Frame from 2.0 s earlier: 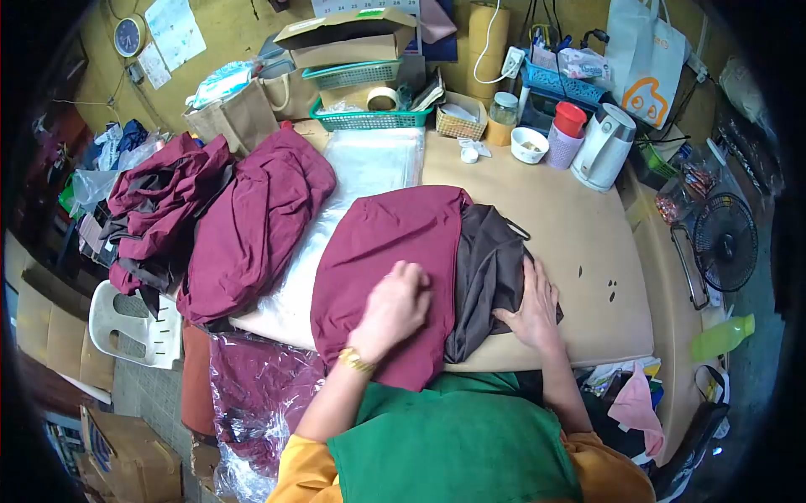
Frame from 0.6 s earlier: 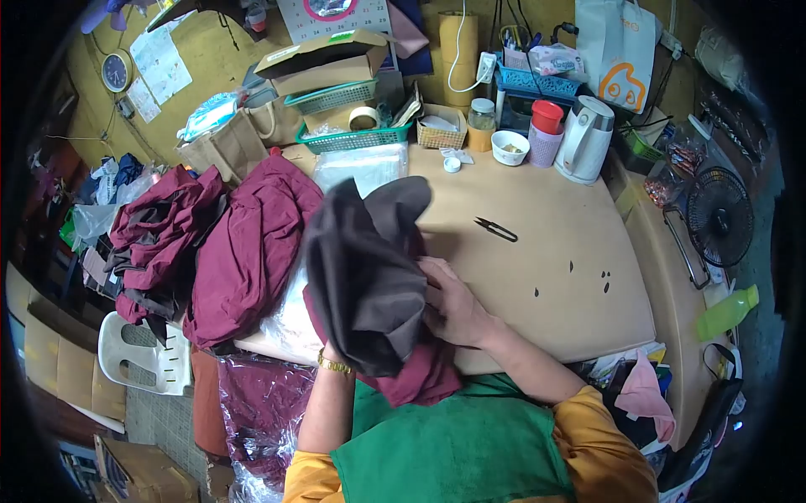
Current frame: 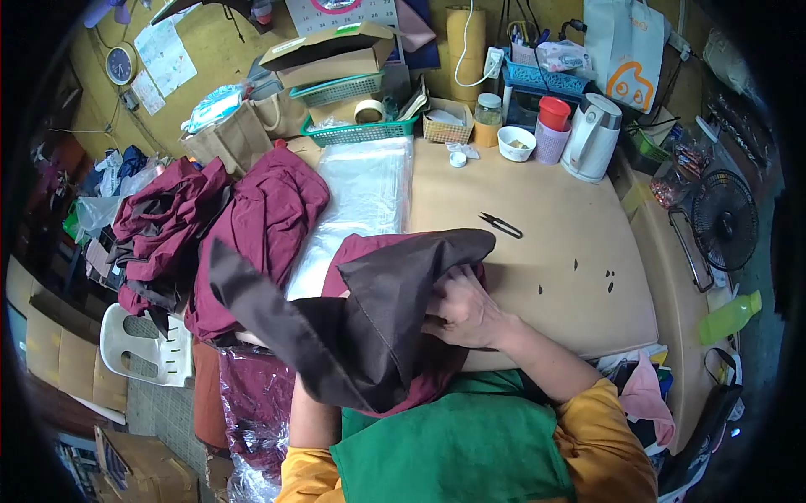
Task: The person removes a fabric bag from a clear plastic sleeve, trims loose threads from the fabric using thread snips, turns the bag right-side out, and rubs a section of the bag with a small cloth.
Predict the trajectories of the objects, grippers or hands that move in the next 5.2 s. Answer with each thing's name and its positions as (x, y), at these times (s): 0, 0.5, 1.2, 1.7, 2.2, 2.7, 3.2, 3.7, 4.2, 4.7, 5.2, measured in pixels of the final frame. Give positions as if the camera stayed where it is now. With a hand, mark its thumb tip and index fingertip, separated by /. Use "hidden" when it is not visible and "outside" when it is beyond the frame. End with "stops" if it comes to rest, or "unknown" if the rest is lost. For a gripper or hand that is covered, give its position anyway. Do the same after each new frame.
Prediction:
maroon fabric shoulder bag with dark lining: (378, 314) (395, 308) (404, 246) (415, 303) (498, 192) (459, 210) (404, 240) (402, 267) (416, 282) stops
left hand: (350, 295)/(360, 285) (355, 270)/(359, 277) (483, 347)/(495, 318) (343, 250)/(348, 233) (361, 403)/(386, 392) (470, 319)/(476, 304) (369, 293)/(352, 274) (375, 299)/(372, 298) (416, 339)/(418, 326) (419, 326)/(419, 311) (427, 329)/(429, 311)
right hand: (424, 318)/(417, 301) (437, 293)/(439, 268) (411, 265)/(405, 253) (403, 355)/(419, 355) (454, 265)/(456, 255) (461, 275)/(459, 248) (428, 262)/(425, 230) (428, 288)/(424, 267) (426, 349)/(423, 324) (424, 378)/(420, 338) (431, 375)/(424, 336)

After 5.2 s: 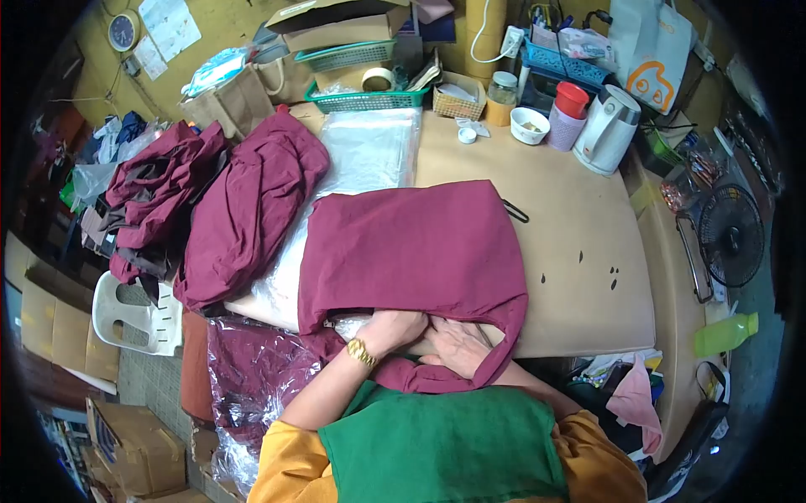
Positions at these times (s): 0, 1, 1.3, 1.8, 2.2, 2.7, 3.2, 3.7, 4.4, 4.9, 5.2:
maroon fabric shoulder bag with dark lining: (413, 254) (387, 230) (404, 219) (409, 221) (405, 234) (404, 236) (410, 233) (438, 242) (435, 241) (424, 235) (420, 233)
left hand: (423, 310)/(426, 291) (396, 276)/(378, 262) (430, 339)/(432, 307) (399, 311)/(394, 313) (407, 305)/(400, 308) (412, 333)/(403, 330) (437, 292)/(422, 316) (449, 285)/(451, 310) (456, 300)/(447, 314) (436, 293)/(437, 291) (435, 309)/(437, 298)
right hand: (424, 359)/(420, 317) (485, 245)/(492, 244) (501, 211)/(509, 217) (455, 268)/(462, 247) (432, 288)/(454, 297) (437, 298)/(466, 301) (466, 289)/(494, 300) (483, 303)/(488, 311) (468, 293)/(472, 306) (451, 272)/(443, 284) (447, 272)/(452, 300)

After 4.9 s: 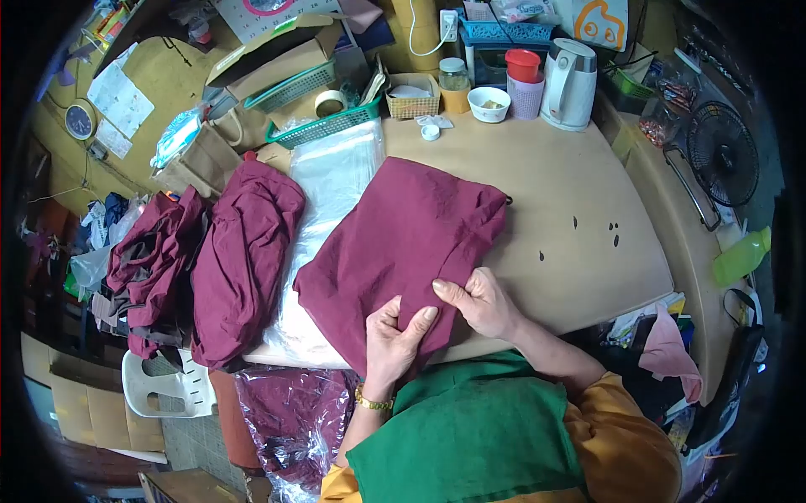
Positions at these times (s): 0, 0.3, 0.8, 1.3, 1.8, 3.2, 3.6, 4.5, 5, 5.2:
maroon fabric shoulder bag with dark lining: (401, 251) (397, 250) (398, 268) (402, 244) (383, 235) (399, 233) (406, 235) (379, 239) stops
left hand: (426, 306)/(428, 303) (430, 321)/(430, 309) (463, 386)/(454, 357) (364, 348)/(350, 351) (409, 344)/(387, 321) (399, 351)/(385, 359) (398, 358)/(386, 364) (323, 325)/(311, 319) (424, 281)/(417, 302) (424, 277)/(418, 288)
right hand: (436, 282)/(433, 294) (433, 282)/(447, 307) (449, 310)/(444, 297) (433, 323)/(416, 295) (421, 255)/(432, 213) (402, 344)/(395, 331) (405, 345)/(408, 343) (492, 217)/(501, 228) (463, 214)/(473, 243) (451, 258)/(464, 277)

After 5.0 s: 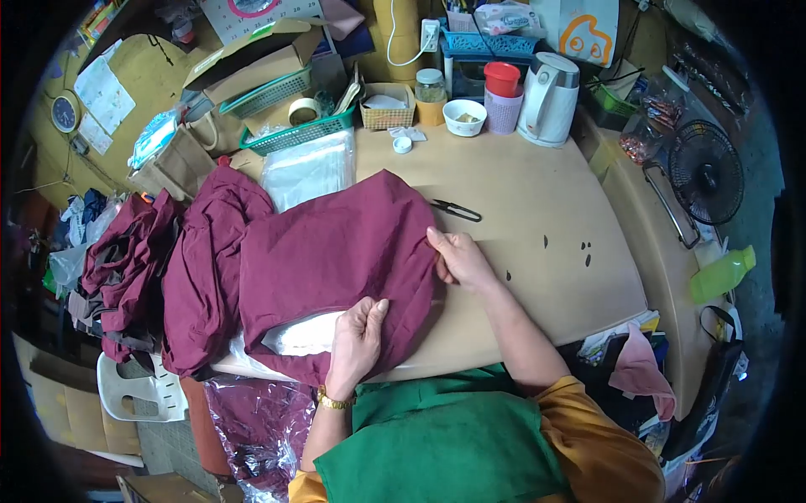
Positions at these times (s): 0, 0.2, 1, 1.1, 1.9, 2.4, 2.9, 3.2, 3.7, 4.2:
maroon fabric shoulder bag with dark lining: (340, 258) (337, 258) (342, 245) (345, 244) (347, 248) (344, 248) (350, 249) (348, 249) (358, 247) (355, 284)
black thread snips: (457, 210) (457, 210) (457, 210) (457, 210) (457, 210) (457, 210) (457, 210) (457, 210) (457, 210) (432, 194)
left hand: (384, 301)/(377, 322) (383, 298)/(378, 309) (405, 304)/(383, 301) (407, 313)/(386, 312) (395, 285)/(378, 300) (386, 315)/(372, 318) (380, 297)/(363, 323) (374, 295)/(358, 319) (366, 321)/(351, 335) (374, 413)/(372, 404)
right hand: (427, 233)/(437, 262) (412, 279)/(427, 296) (418, 245)/(401, 251) (423, 242)/(408, 244) (404, 265)/(396, 263) (410, 261)/(396, 251) (402, 283)/(391, 265) (402, 307)/(391, 294) (443, 348)/(433, 346) (445, 206)/(448, 194)

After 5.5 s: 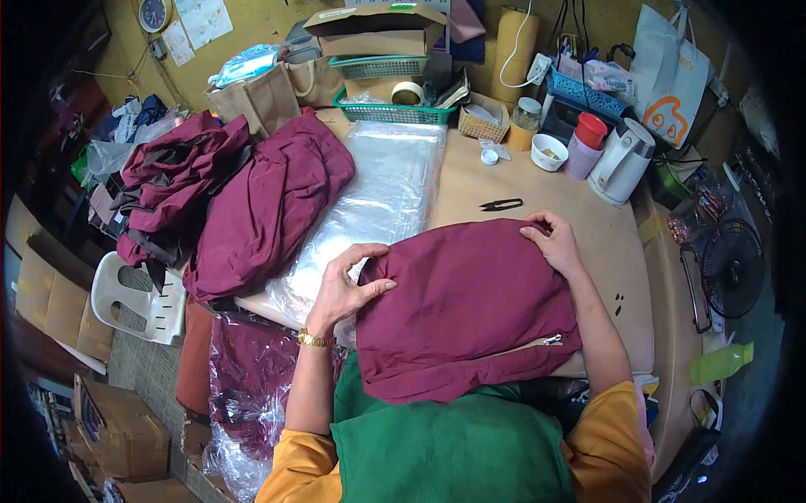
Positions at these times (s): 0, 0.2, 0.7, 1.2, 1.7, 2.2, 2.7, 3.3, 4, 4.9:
maroon fabric shoulder bag with dark lining: (466, 299) (464, 302) (471, 300) (468, 157) (460, 265) (456, 265) (474, 265) (468, 267) (468, 269) (473, 272)
left hand: (390, 276)/(383, 251) (381, 268)/(373, 257) (400, 283)/(396, 263) (317, 133)/(327, 133) (377, 315)/(358, 294) (387, 284)/(382, 279) (400, 279)/(403, 287) (417, 297)/(401, 284) (411, 299)/(403, 285) (408, 302)/(403, 292)
right hand: (522, 230)/(526, 228) (525, 229)/(528, 233) (525, 232)/(526, 241) (603, 135)/(596, 124) (563, 299)/(573, 274) (546, 278)/(551, 281) (436, 291)/(447, 279) (417, 292)/(424, 290) (418, 291)/(425, 290) (421, 307)/(424, 292)

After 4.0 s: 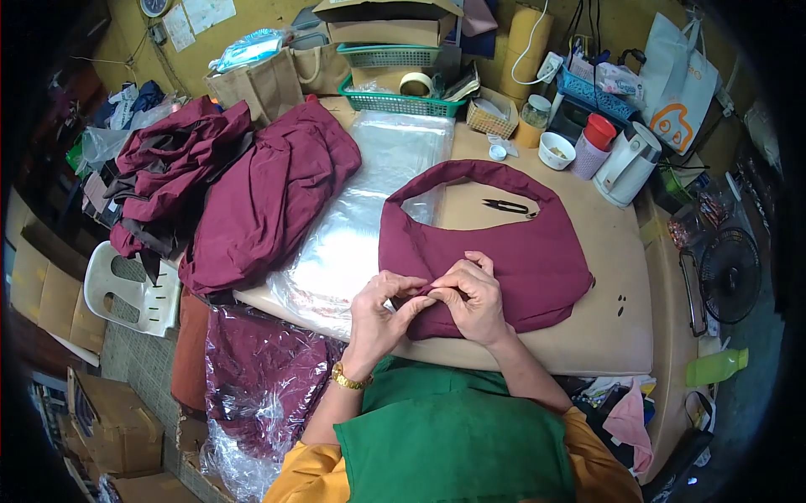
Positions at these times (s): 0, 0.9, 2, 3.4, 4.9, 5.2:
maroon fabric shoulder bag with dark lining: (485, 267) (489, 270) (485, 266) (496, 263) (431, 278) (434, 282)
left hand: (424, 296)/(417, 282) (422, 300)/(416, 289) (422, 287)/(413, 284) (430, 310)/(429, 321) (505, 273)/(490, 267) (506, 265)/(492, 262)
right hand: (433, 288)/(440, 288) (435, 305)/(438, 290) (443, 288)/(446, 287) (461, 228)/(467, 233) (549, 275)/(550, 271) (507, 314)/(523, 305)

